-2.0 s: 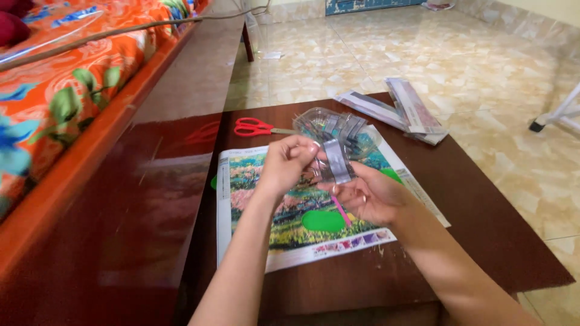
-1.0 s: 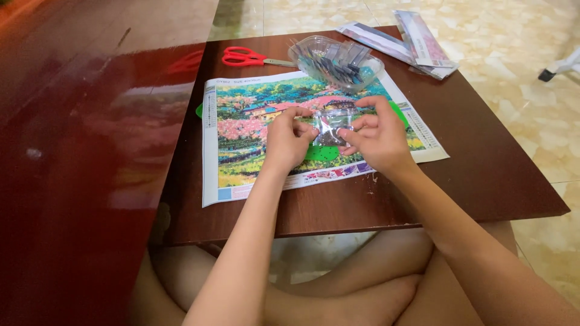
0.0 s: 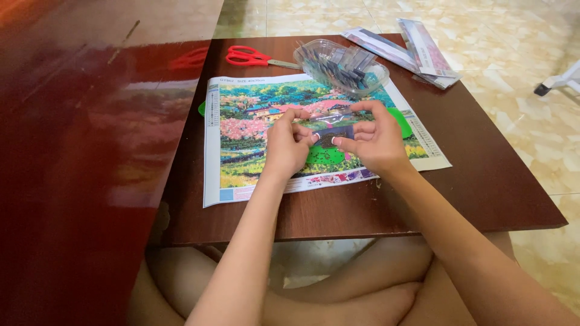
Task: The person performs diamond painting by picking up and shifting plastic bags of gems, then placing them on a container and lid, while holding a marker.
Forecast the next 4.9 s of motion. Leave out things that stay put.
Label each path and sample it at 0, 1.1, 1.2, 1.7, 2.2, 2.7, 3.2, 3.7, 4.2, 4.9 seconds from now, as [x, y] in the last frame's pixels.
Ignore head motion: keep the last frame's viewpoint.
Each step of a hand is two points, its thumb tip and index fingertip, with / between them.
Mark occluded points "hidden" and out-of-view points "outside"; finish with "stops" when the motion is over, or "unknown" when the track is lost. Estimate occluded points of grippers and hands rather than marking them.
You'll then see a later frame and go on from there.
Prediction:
small plastic bag of gems: [333, 128] [362, 54] [377, 41] [364, 67] hidden hidden hidden hidden hidden hidden
pink applicator pen: [338, 143] [338, 143] [338, 143] [338, 143] [333, 139] [326, 129] [359, 107] [392, 114] [428, 121] [400, 98]
left hand: [316, 137]/[309, 119] [299, 90]/[294, 90] [291, 108]/[291, 108] [270, 145]/[273, 142] [310, 165]/[302, 142] [300, 161]/[290, 144] [298, 160]/[289, 150] [296, 158]/[288, 150] [295, 160]/[287, 150] [223, 143]/[194, 140]
right hand: [340, 143]/[355, 107] [368, 71]/[378, 65] [379, 62]/[387, 58] [392, 74]/[398, 81] [341, 138]/[340, 131] [324, 131]/[335, 139] [364, 117]/[355, 101] [401, 127]/[400, 120] [413, 94]/[396, 108] [386, 101]/[398, 101]

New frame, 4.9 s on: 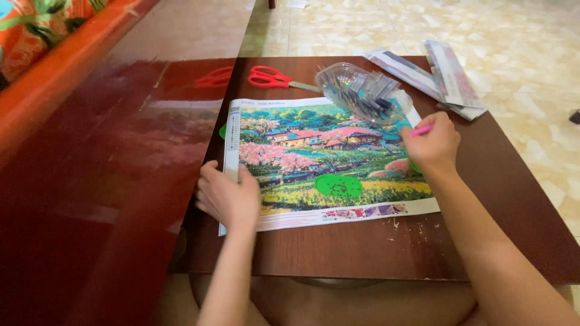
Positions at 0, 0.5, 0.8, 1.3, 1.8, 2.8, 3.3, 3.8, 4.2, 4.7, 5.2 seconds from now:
pink applicator pen: [422, 130] [437, 149] [435, 158] [426, 122] [405, 111] [373, 119] [376, 101] [378, 98] [372, 108] [373, 106] [386, 61]
diamond painting canvas: [326, 163] [340, 163] [353, 163] [336, 162] stops
clear plastic container: [362, 94] [362, 94] [362, 94] [364, 94] [354, 97] [347, 120] stops
bunch of gem bags: [361, 97] [361, 97] [361, 97] [361, 97] [357, 98] [341, 116] [348, 109] [350, 108] [345, 122] [344, 122] [350, 79]
left hand: [242, 170]/[215, 166] [254, 155]/[228, 143] [280, 158]/[280, 131] [285, 155]/[276, 143] [302, 133]/[307, 128] [327, 117]/[325, 112] [344, 94]/[341, 88] [341, 100]/[334, 92] [336, 120]/[325, 86] [329, 123]/[325, 103] [332, 74]/[332, 60]
right hand: [407, 133]/[420, 134] [417, 150]/[426, 147] [417, 160]/[424, 156] [406, 126]/[411, 127] [396, 121]/[400, 119] [354, 124]/[359, 111] [349, 104]/[348, 94] [353, 107]/[350, 103] [348, 120]/[349, 105] [349, 117]/[352, 100] [356, 70]/[357, 56]

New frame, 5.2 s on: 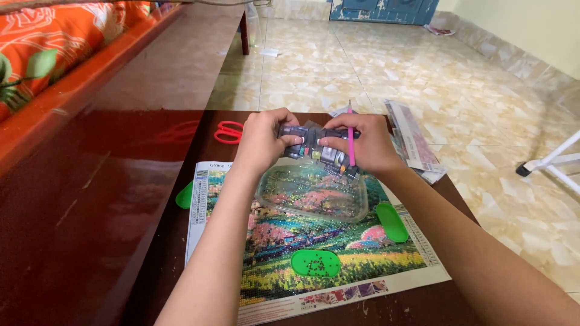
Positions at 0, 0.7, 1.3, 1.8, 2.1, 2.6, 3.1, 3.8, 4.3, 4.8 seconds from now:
pink applicator pen: [351, 136] [341, 193] [376, 185] [394, 171] [392, 192] [272, 221] [274, 217] [294, 210] [348, 197] [302, 210]
diamond painting canvas: [308, 232] [308, 232] [308, 232] [304, 231] [314, 230] [331, 230] [332, 230] [317, 228] [310, 233] [310, 233]
clear plastic container: [313, 190] [313, 190] [314, 189] [330, 151] stops
bunch of gem bags: [317, 147] [304, 193] [318, 197] [327, 154] stops
stacked green oval trays: [185, 196] [185, 196] [185, 196] [185, 196] [185, 196] [185, 196] [199, 185] [244, 134] [240, 208] [203, 207]
left hand: [299, 142]/[299, 130] [292, 203]/[288, 182] [236, 228]/[239, 210] [231, 224]/[198, 212] [257, 212]/[240, 195] [238, 194]/[234, 188] [210, 195]/[177, 181] [254, 150]/[219, 126] [246, 221]/[230, 199] [208, 213]/[191, 201]
right hand: [322, 143]/[323, 130] [308, 202]/[310, 186] [352, 192]/[360, 189] [374, 166]/[383, 164] [376, 186]/[378, 182] [252, 215]/[257, 218] [262, 216]/[263, 213] [273, 197]/[270, 205] [326, 186]/[324, 191] [283, 204]/[282, 201]

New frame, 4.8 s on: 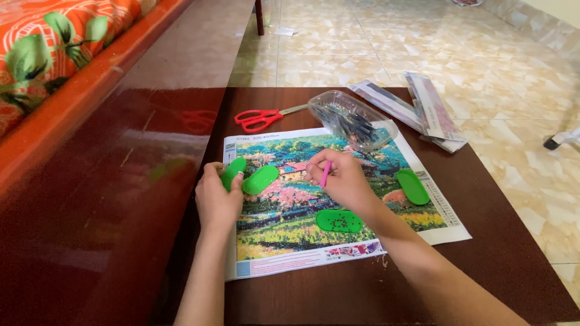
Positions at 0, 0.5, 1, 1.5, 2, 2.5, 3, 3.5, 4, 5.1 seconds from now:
pink applicator pen: [325, 173] [366, 186] [458, 187] [480, 197] [479, 197] [476, 198] [455, 196] [481, 188] [467, 198] [427, 218]
stacked green oval trays: [233, 172] [264, 174] [268, 172] [268, 175] [267, 175] [266, 176] [263, 174] [262, 175] [262, 174] [407, 209]
empty green oval tray: [412, 187] [412, 187] [412, 187] [412, 187] [412, 187] [412, 187] [412, 187] [440, 167] [420, 182] [420, 182]
left hand: [238, 177]/[222, 167] [272, 187]/[254, 167] [272, 184]/[255, 167] [273, 184]/[256, 168] [272, 185]/[255, 169] [272, 185]/[255, 169] [271, 183]/[252, 167] [270, 178]/[251, 167] [270, 180]/[249, 167] [409, 221]/[402, 178]
right hand: [307, 168]/[306, 166] [348, 179]/[346, 177] [443, 176]/[445, 173] [471, 184]/[470, 186] [468, 185]/[467, 187] [467, 185]/[466, 187] [425, 186]/[444, 178] [452, 174]/[462, 176] [446, 180]/[457, 184] [403, 229]/[401, 191]

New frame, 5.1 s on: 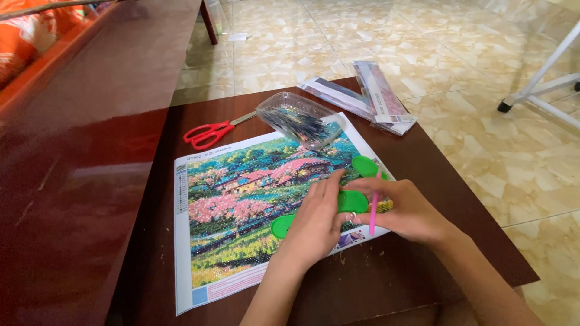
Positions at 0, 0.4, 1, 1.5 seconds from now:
pink applicator pen: [374, 206] [383, 203] [415, 160] [419, 173]
stacked green oval trays: [350, 202] [356, 200] [401, 149] [387, 153]
left hand: [352, 214]/[342, 171] [359, 214]/[348, 169] [317, 205]/[301, 175] [299, 212]/[286, 183]
right hand: [354, 221]/[348, 184] [361, 220]/[357, 189] [394, 165]/[416, 149] [401, 170]/[413, 159]

